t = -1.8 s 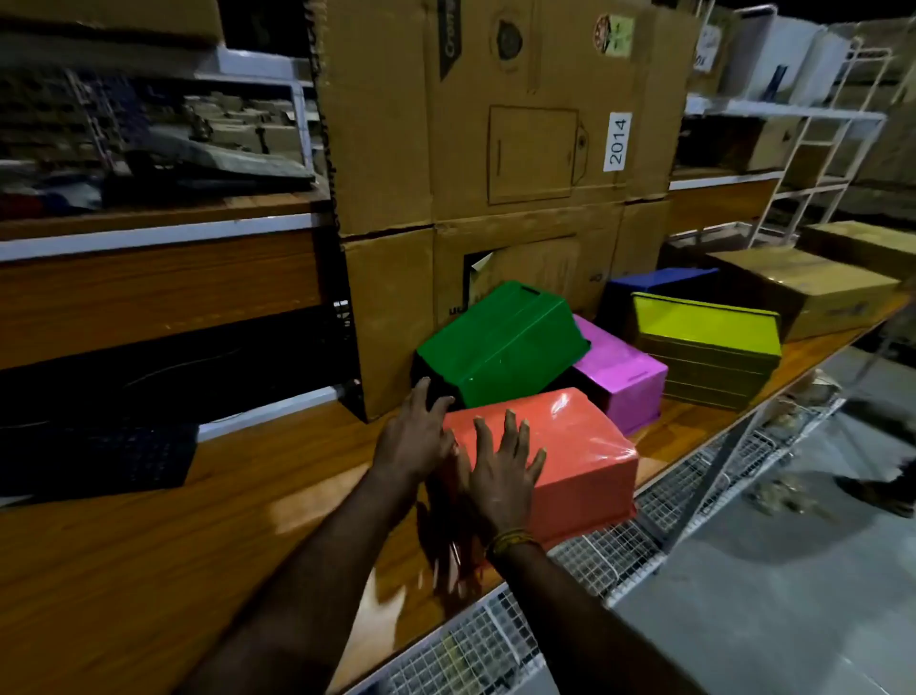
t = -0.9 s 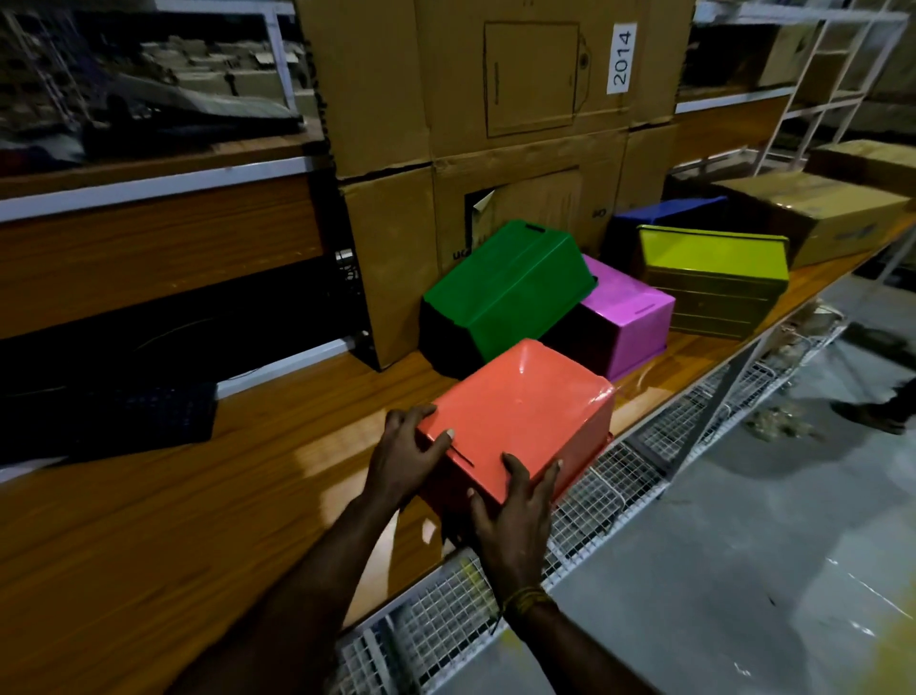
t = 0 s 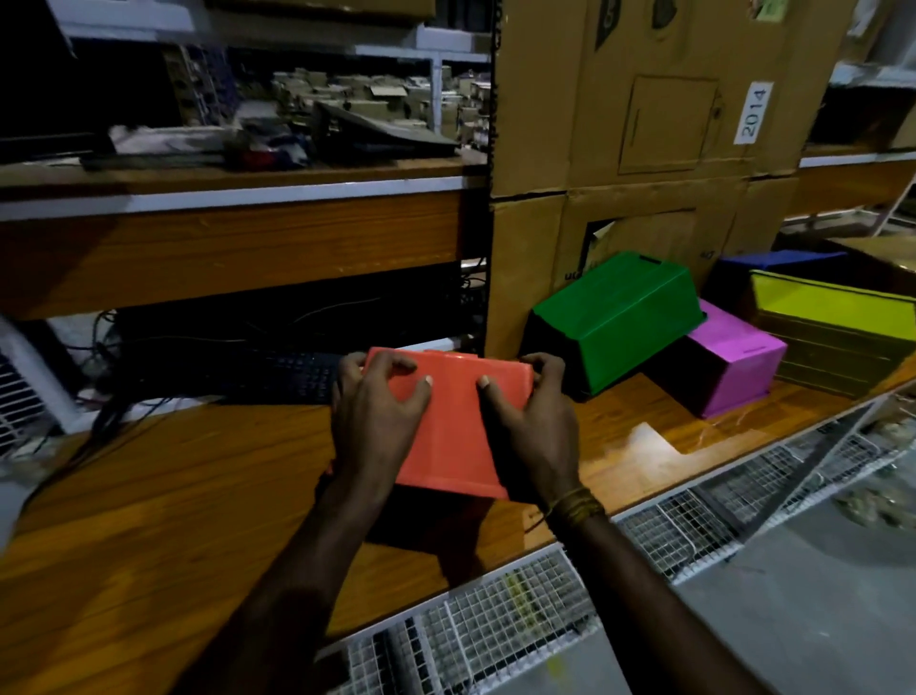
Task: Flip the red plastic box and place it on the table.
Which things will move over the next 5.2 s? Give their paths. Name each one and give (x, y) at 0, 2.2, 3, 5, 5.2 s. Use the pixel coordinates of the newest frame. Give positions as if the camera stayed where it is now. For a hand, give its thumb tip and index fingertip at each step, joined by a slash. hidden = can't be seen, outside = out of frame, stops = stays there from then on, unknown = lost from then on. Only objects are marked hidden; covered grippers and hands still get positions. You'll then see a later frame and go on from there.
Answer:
red plastic box: (448, 426) (448, 429) (434, 415) (194, 493) (189, 493)
left hand: (425, 379)/(410, 364) (445, 438)/(391, 420) (463, 453)/(428, 432) (87, 582)/(87, 570) (69, 579)/(66, 568)
right hand: (486, 377)/(527, 359) (541, 399)/(538, 379) (507, 443)/(518, 407) (175, 563)/(198, 519) (158, 563)/(183, 515)

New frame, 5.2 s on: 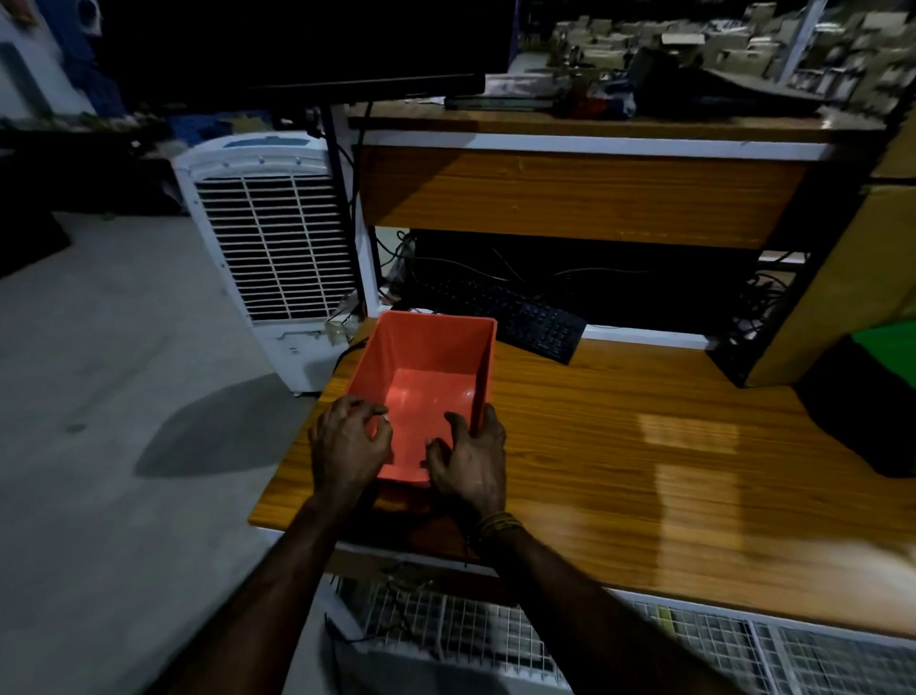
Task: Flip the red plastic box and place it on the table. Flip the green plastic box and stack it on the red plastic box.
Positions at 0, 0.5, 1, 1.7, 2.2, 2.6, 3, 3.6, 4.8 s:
red plastic box: (425, 391) (397, 391) stops
green plastic box: (869, 394) (869, 394) (869, 394) (869, 394) (910, 396) (892, 397) (863, 416) (740, 461) (681, 424)
left hand: (381, 424)/(379, 415) (521, 414)/(523, 394) (710, 430)/(707, 403) outside outside outside outside (803, 480)/(786, 453) (821, 498)/(850, 473)
right hand: (434, 440)/(453, 412) (540, 435)/(555, 406) (738, 443)/(752, 411) outside outside outside outside outside (888, 488)/(902, 443)

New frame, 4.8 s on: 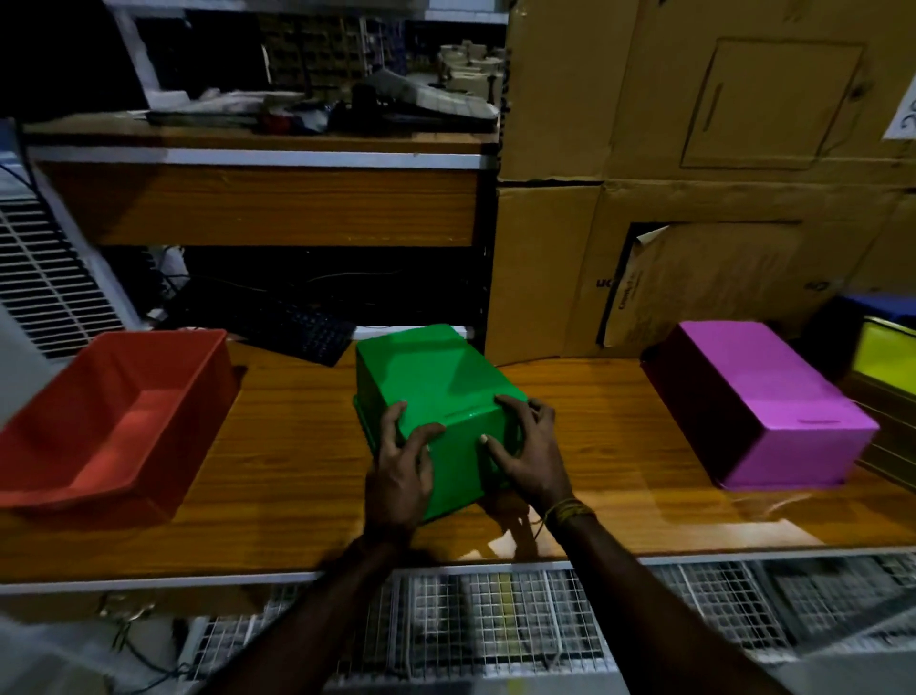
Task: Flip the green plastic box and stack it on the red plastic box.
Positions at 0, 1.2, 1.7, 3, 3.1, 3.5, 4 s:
green plastic box: (437, 408) (435, 353) (435, 429) (431, 392) (430, 395) stops
left hand: (425, 453)/(439, 428) (393, 325)/(390, 322) (379, 374)/(374, 337) (403, 458)/(359, 423) (402, 452)/(358, 421) (404, 434)/(371, 409) (397, 434)/(393, 425)
right hand: (484, 436)/(499, 398) (478, 350)/(485, 339) (512, 364)/(518, 321) (481, 456)/(515, 410) (476, 451)/(509, 409) (456, 433)/(486, 404) (460, 428)/(470, 412)

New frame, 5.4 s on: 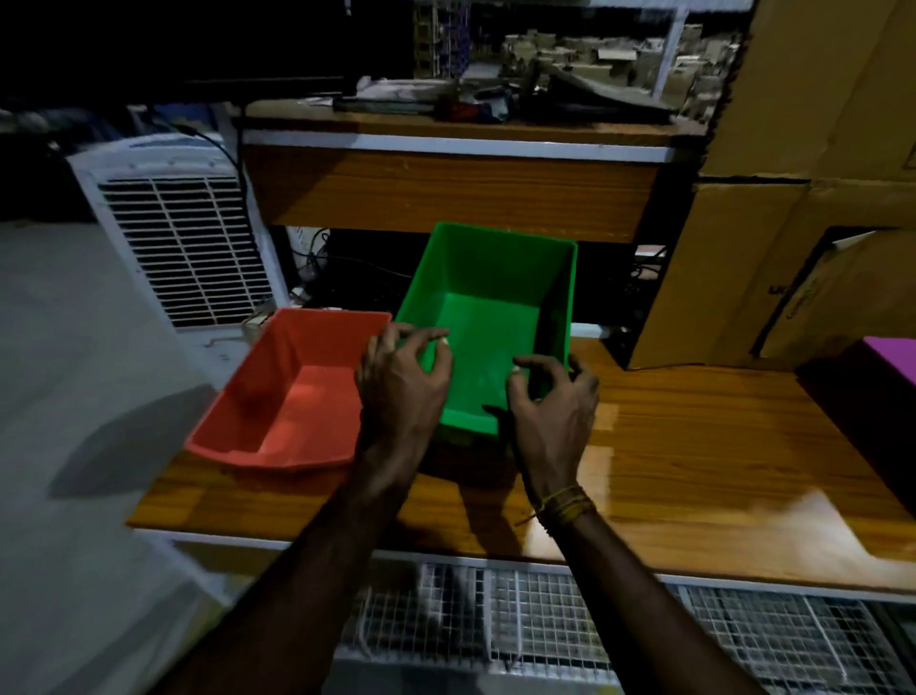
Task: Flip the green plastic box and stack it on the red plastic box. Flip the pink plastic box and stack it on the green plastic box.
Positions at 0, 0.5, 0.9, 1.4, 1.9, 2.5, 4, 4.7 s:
green plastic box: (484, 327) (342, 293) (314, 335) (331, 380) (307, 376) stops
pink plastic box: (873, 408) (873, 408) (873, 408) (873, 408) (873, 408) (873, 408) outside (866, 442)
left hand: (440, 346)/(442, 334) (233, 325)/(236, 314) (208, 345)/(208, 335) (255, 398)/(247, 387) (371, 387)/(369, 364) (661, 434)/(660, 400) outside (851, 469)/(850, 444)
right hand: (516, 374)/(519, 363) (319, 353)/(324, 333) (282, 380)/(291, 361) (302, 418)/(326, 388) (393, 410)/(408, 376) (698, 439)/(714, 409) outside outside

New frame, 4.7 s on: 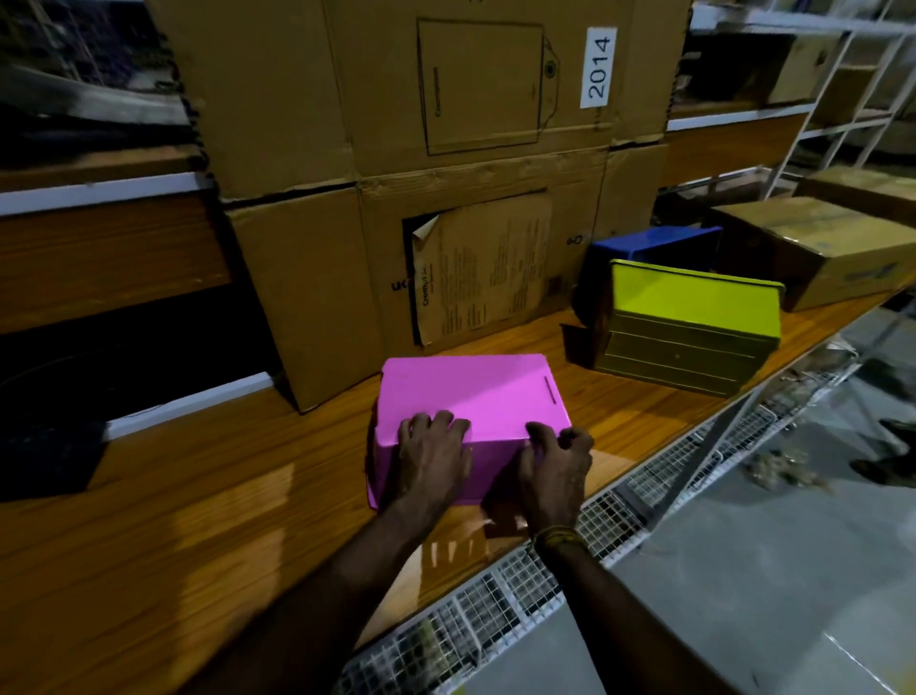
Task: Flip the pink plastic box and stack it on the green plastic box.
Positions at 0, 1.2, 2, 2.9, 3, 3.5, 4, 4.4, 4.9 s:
pink plastic box: (469, 423) (423, 446) (385, 420) (328, 431) (328, 433) (290, 459) (269, 476) (269, 475) (256, 488)
left hand: (465, 455)/(462, 429) (359, 452)/(340, 428) (312, 423)/(311, 395) (293, 441)/(281, 417) (296, 444)/(273, 415) (182, 515)/(175, 487) (198, 548)/(172, 514) (220, 537)/(211, 511) (216, 554)/(212, 532)
right hand: (520, 448)/(526, 430) (422, 452)/(441, 444) (366, 430)/(403, 408) (307, 458)/(301, 437) (307, 463)/(300, 445) (315, 512)/(326, 481) (297, 520)/(313, 480) (297, 518)/(305, 479) (286, 533)/(296, 494)

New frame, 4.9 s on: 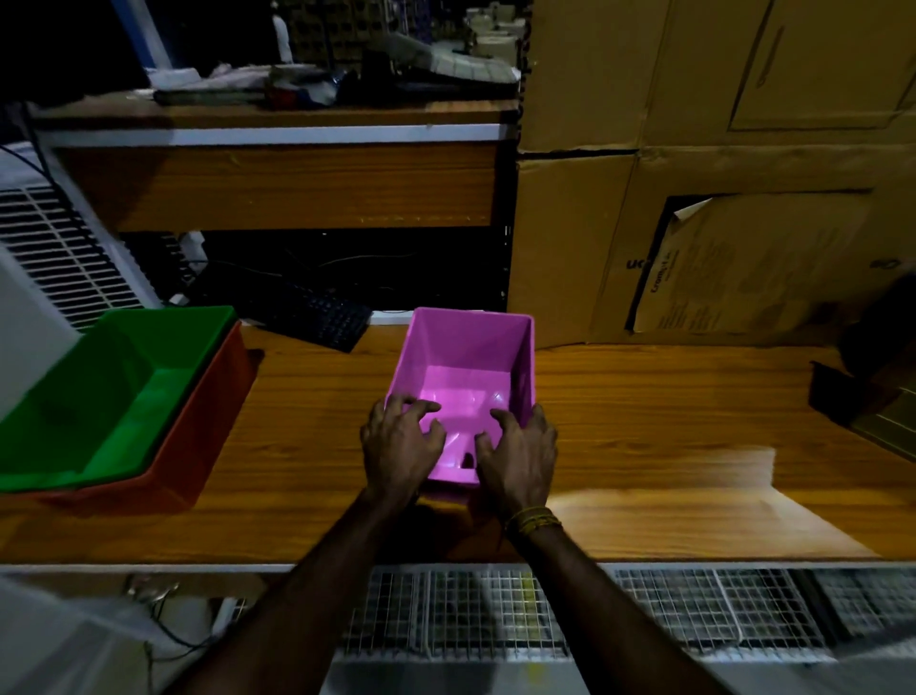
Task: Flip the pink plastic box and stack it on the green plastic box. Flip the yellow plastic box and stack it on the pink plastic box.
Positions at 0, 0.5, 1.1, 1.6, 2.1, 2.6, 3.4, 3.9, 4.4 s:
pink plastic box: (462, 396) (393, 416) (290, 403) (119, 285) (10, 324) (61, 372) (85, 393) stops
left hand: (436, 427)/(435, 410) (351, 450)/(354, 432) (233, 423)/(240, 406) (15, 331)/(35, 318) outside outside (99, 412)/(108, 389) (314, 425)/(322, 395) (554, 477)/(557, 437)
right hand: (486, 436)/(499, 411) (401, 466)/(420, 445) (284, 438)/(320, 422) (111, 342)/(152, 312) outside/(32, 336) (41, 409)/(84, 375) (113, 429)/(151, 386) (328, 443)/(354, 400) (585, 489)/(611, 444)

